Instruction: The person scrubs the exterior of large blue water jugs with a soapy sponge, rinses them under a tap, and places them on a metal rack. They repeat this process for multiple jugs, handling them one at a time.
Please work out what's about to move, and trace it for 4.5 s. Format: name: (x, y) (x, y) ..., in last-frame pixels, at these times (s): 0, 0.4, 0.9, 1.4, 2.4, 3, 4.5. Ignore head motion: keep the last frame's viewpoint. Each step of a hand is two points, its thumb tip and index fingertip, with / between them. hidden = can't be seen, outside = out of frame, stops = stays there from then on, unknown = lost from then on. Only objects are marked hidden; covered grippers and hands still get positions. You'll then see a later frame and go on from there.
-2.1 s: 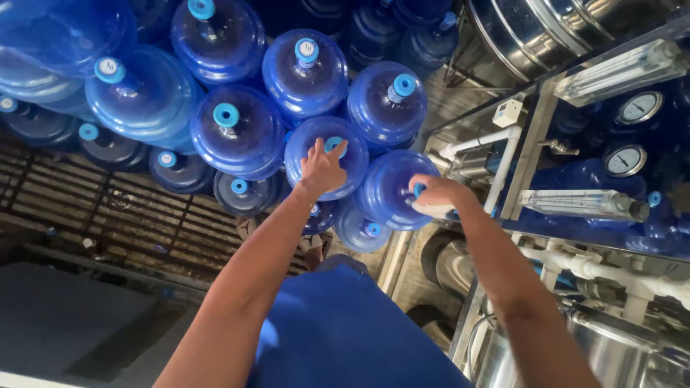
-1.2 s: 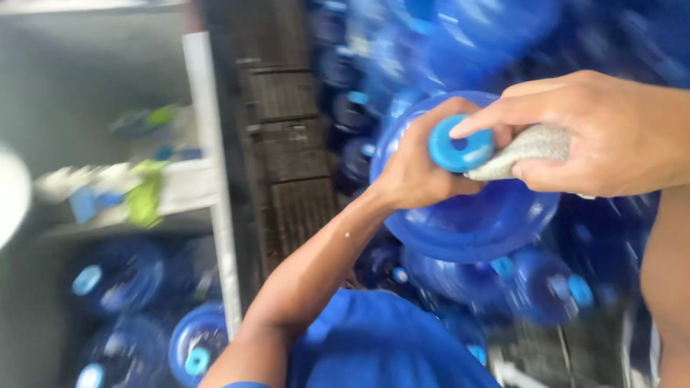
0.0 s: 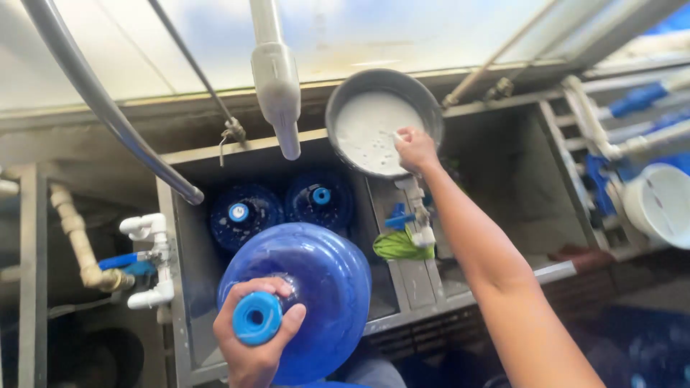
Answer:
large blue water jug: (294, 302) (307, 285) (263, 331) outside outside outside outside
white soapy sponge cloth: (400, 140) (382, 129) (343, 142) (291, 276) outside (228, 369) outside
left hand: (300, 306)/(275, 291) (304, 301)/(278, 293) (226, 349)/(187, 350) outside outside outside outside
right hand: (399, 142)/(401, 130) (371, 146)/(369, 122) (340, 131)/(330, 138) (288, 277)/(296, 272) outside (228, 376)/(218, 350) outside

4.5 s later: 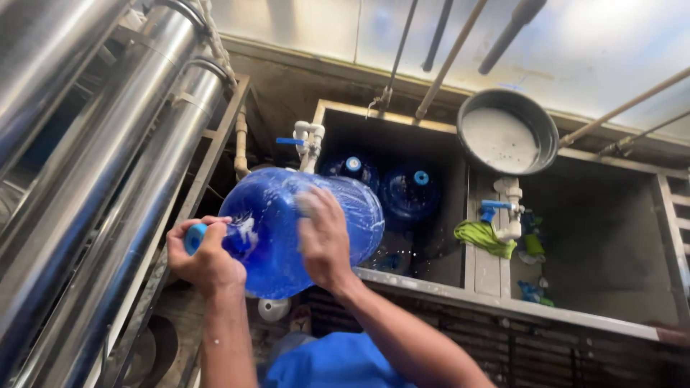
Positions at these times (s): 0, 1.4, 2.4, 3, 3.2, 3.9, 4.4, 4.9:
large blue water jug: (296, 231) (289, 239) (307, 229) (314, 229) (305, 229) (282, 238) (344, 200) (403, 212)
white soapy sponge cloth: (306, 203) (283, 214) (313, 157) (284, 191) (328, 164) (362, 195) (429, 232) (447, 254)
left hand: (218, 226)/(195, 222) (199, 244)/(181, 241) (281, 237)/(270, 227) (271, 225)/(256, 216) (258, 243)/(247, 230) (175, 231)/(150, 225) (281, 153)/(261, 145) (419, 183)/(414, 174)
right hand: (305, 223)/(299, 198) (282, 236)/(279, 210) (317, 166)/(300, 151) (290, 205)/(274, 191) (329, 166)/(317, 158) (365, 187)/(360, 179) (437, 222)/(422, 222) (447, 244)/(442, 252)

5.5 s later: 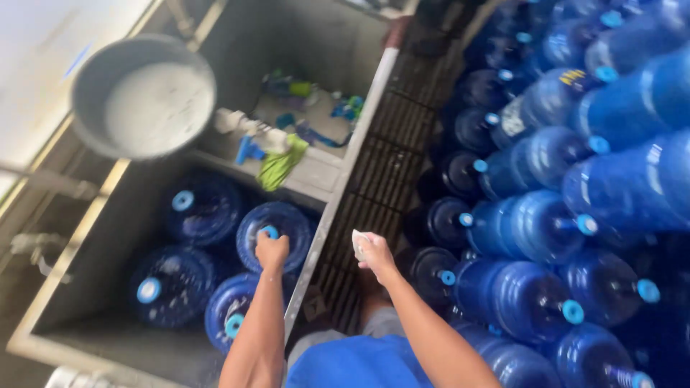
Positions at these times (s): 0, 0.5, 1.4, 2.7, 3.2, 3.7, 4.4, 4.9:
large blue water jug: (276, 237) (268, 251) stops
large blue water jug: (515, 300) (515, 300) (541, 170) (211, 306) (187, 331) (159, 350) outside outside
white soapy sponge cloth: (359, 245) (457, 224) (549, 238) (252, 164) (162, 127) (76, 311) outside outside
left hand: (282, 237)/(266, 231) (453, 182)/(448, 172) (545, 172)/(550, 166) outside (98, 359)/outside outside outside outside
right hand: (357, 238)/(353, 240) (459, 219)/(450, 216) (560, 233)/(551, 229) (250, 167)/(240, 159) (157, 146)/(142, 112) (83, 315)/(38, 319) outside outside

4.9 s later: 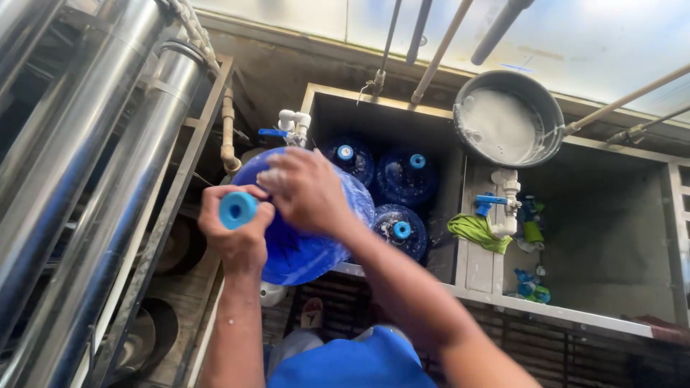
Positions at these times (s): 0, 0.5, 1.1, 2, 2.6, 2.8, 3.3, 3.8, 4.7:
large blue water jug: (302, 218) (300, 228) (286, 227) (280, 226) (277, 229) (257, 232) (312, 193) (360, 188) (380, 180)
white soapy sponge cloth: (272, 176) (302, 201) (297, 208) (288, 166) (229, 189) (338, 194) (405, 240) (451, 209) (502, 205)
left hand: (269, 203)/(244, 193) (217, 212)/(193, 218) (191, 217)/(168, 221) (224, 258)/(207, 240) (219, 261)/(197, 246) (152, 262)/(131, 246) (222, 200)/(199, 170) (348, 171)/(331, 157) (335, 143)/(328, 144)
right hand: (274, 191)/(263, 176) (297, 214)/(295, 192) (294, 223)/(299, 193) (287, 177)/(274, 159) (229, 207)/(214, 192) (336, 204)/(337, 190) (411, 228)/(397, 216) (458, 196)/(439, 194) (518, 190)/(502, 189)

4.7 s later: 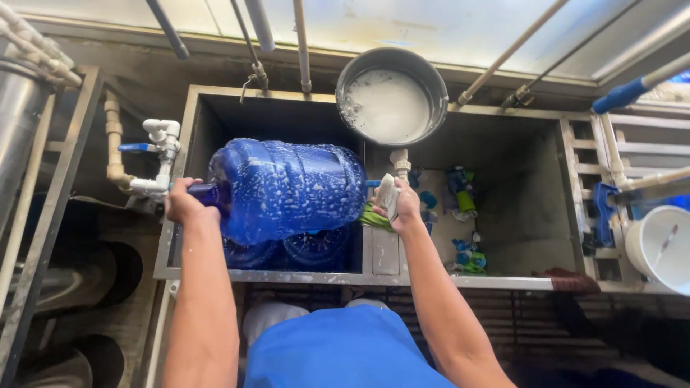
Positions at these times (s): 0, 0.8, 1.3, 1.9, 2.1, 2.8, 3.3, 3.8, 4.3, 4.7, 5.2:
large blue water jug: (282, 190) (296, 203) stops
large blue water jug: hidden hidden outside outside outside outside (340, 287) (245, 234) (133, 274) (77, 314) (66, 325)
white soapy sponge cloth: (387, 196) (427, 304) outside outside outside outside (479, 238) (390, 134) (300, 140) (174, 215) outside
left hand: (184, 181)/(179, 182) (387, 242)/(392, 230) outside outside outside outside (348, 267)/(340, 236) (210, 221)/(180, 190) (31, 281)/outside outside (4, 315)/outside
right hand: (397, 179)/(385, 180) (442, 299)/(438, 286) outside outside outside outside (486, 228)/(483, 212) (371, 145)/(384, 124) (292, 133)/(290, 122) (168, 221)/(176, 208) (3, 325)/outside

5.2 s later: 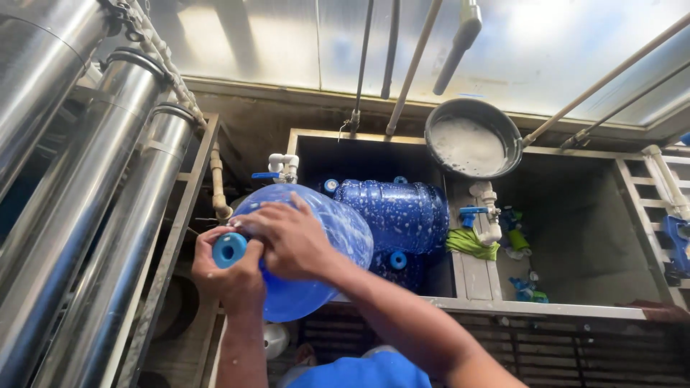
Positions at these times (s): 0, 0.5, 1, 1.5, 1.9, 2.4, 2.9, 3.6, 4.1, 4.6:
large blue water jug: (299, 251) (283, 265) (273, 270) (285, 272) (281, 265) (267, 267) (265, 269) (255, 273) (239, 281) (262, 254)
white soapy sponge cloth: (246, 223) (333, 228) (339, 212) (262, 213) (315, 237) (350, 222) (287, 199) (350, 220) (280, 214) (374, 250)
left hand: (255, 238)/(230, 230) (199, 261)/(175, 266) (190, 290)/(156, 279) (243, 286)/(216, 274) (193, 269)/(174, 281) (174, 281)/(147, 282) (233, 297)/(206, 282) (154, 300)/(132, 284) (144, 308)/(122, 287) (186, 242)/(178, 212)
right hand: (262, 242)/(239, 218) (331, 233)/(327, 223) (340, 210)/(330, 208) (273, 227)/(253, 213) (315, 246)/(311, 227) (349, 219)/(349, 208) (291, 203)/(277, 200) (347, 217)/(341, 209) (279, 216)/(275, 207) (383, 238)/(373, 238)

